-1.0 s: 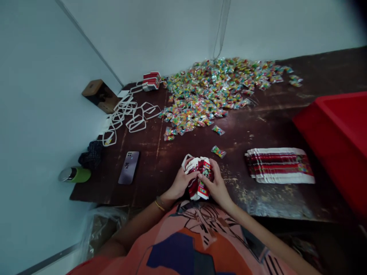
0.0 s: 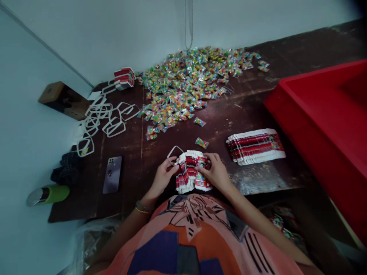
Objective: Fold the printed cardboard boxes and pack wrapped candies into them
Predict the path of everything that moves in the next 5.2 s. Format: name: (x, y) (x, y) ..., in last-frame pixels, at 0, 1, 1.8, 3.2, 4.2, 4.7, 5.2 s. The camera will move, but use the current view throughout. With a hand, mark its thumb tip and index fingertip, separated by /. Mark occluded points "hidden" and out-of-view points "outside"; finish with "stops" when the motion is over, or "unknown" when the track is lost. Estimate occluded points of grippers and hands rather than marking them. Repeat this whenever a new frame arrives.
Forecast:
bundle of flat printed boxes: (192, 171) (194, 170) (197, 168) (201, 158) (193, 160) (191, 160) (193, 156)
white paper band: (175, 153) (175, 164) (174, 164) (141, 151) (160, 169) (132, 173) hidden
left hand: (179, 167)/(178, 159) (183, 171)/(180, 159) (183, 172)/(177, 158) (149, 155)/(148, 151) (177, 160)/(172, 152) (130, 153)/(137, 152) (148, 126)/(147, 124)
right hand: (198, 167)/(203, 155) (201, 172)/(201, 161) (217, 161)/(214, 155) (204, 170)/(203, 151) (208, 149)/(211, 145) (185, 177)/(181, 173) unknown

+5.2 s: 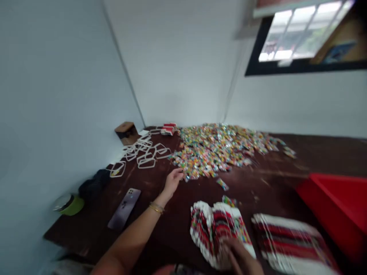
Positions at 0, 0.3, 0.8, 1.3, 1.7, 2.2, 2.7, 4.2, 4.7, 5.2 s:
bundle of flat printed boxes: (218, 222) (219, 220) (212, 202) (211, 201) (215, 209) stops
printed candy box: hidden hidden hidden hidden (231, 208) (210, 256) (219, 256) (204, 265) (181, 227) (209, 231)
wrapped candy: (229, 201) (229, 201) (229, 201) (229, 201) (229, 201) (229, 201) (229, 201) (229, 201) (226, 187) hidden
left hand: (182, 172)/(181, 170) (226, 261)/(235, 241) (219, 236)/(223, 217) (219, 235)/(223, 216) (210, 222)/(213, 211) (225, 270)/(223, 265) (226, 257)/(221, 239) outside/(218, 255) (185, 240)/(183, 234) (218, 251)/(215, 234)

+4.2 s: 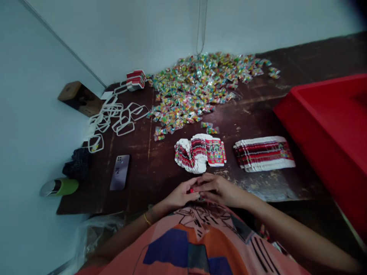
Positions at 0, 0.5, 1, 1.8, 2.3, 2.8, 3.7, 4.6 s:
printed candy box: (193, 190) (170, 173) (193, 168) (197, 171) (197, 179) (240, 182) hidden hidden
wrapped candy: (213, 130) (206, 127) hidden hidden hidden hidden hidden hidden
left hand: (200, 196)/(204, 180) (175, 180)/(174, 176) (202, 178)/(200, 168) (199, 169)/(204, 165) (202, 177)/(205, 169) (204, 170)/(208, 166) (208, 182)/(212, 179) (204, 162)/(209, 152)
right hand: (204, 188)/(194, 187) (205, 134)/(209, 134) (200, 162)/(199, 162) (204, 171)/(197, 169) (203, 174)/(194, 169) (240, 184)/(234, 176) (215, 152)/(217, 142) (209, 158)/(212, 146)

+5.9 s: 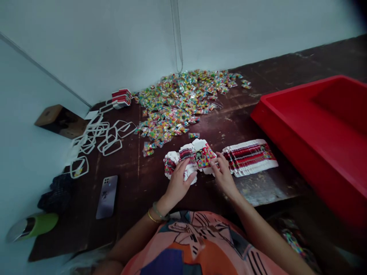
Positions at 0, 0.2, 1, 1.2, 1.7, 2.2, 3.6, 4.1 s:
printed candy box: (204, 157) (193, 174) (195, 191) (196, 199) (196, 209) (193, 209) (195, 211) (183, 200)
left hand: (195, 173)/(193, 161) (195, 177)/(195, 176) (208, 201)/(203, 200) (201, 195)/(198, 193) (196, 198)/(200, 201) (191, 202)/(201, 200) (191, 203)/(198, 197) (183, 197)/(185, 188)
right hand: (210, 163)/(210, 167) (204, 179)/(202, 178) (201, 193)/(202, 195) (200, 195)/(198, 196) (200, 201)/(200, 198) (195, 200)/(194, 203) (200, 206)/(190, 206) (189, 204)/(188, 193)

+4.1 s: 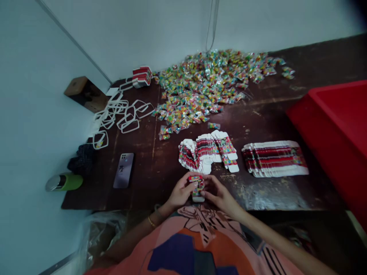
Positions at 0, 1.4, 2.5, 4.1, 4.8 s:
printed candy box: (197, 188) (193, 176) hidden hidden hidden
printed candy box: hidden hidden hidden (210, 188) (209, 201)
left hand: (198, 185)/(199, 177) (190, 168)/(199, 170) (211, 180)/(219, 178) (222, 200)/(218, 195) (209, 192)/(208, 193)
right hand: (203, 193)/(202, 182) (202, 163)/(200, 161) (271, 204)/(260, 198) (215, 191)/(219, 190) (216, 194)/(214, 190)

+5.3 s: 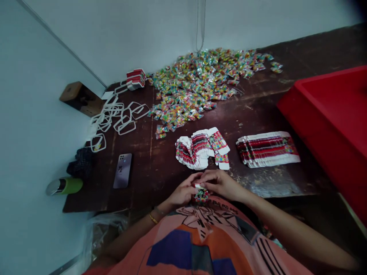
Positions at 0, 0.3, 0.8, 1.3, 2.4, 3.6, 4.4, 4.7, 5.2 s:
printed candy box: (201, 193) (195, 189) (170, 177) (193, 164) (196, 175) hidden hidden hidden hidden
printed candy box: hidden hidden hidden hidden hidden hidden (195, 161) (197, 176) (200, 181)
wrapped candy: hidden hidden (205, 105) (197, 146) hidden hidden hidden hidden hidden
left hand: (198, 191)/(204, 173) (198, 187)/(203, 175) (172, 180)/(177, 173) (201, 171)/(198, 162) (190, 165)/(203, 174) (206, 168)/(212, 167) (200, 165)/(202, 162) (205, 186)/(207, 183) (202, 176)/(198, 169)
right hand: (202, 185)/(196, 185) (203, 181)/(191, 178) (207, 105)/(208, 103) (196, 154)/(197, 153) (205, 167)/(201, 162) unknown

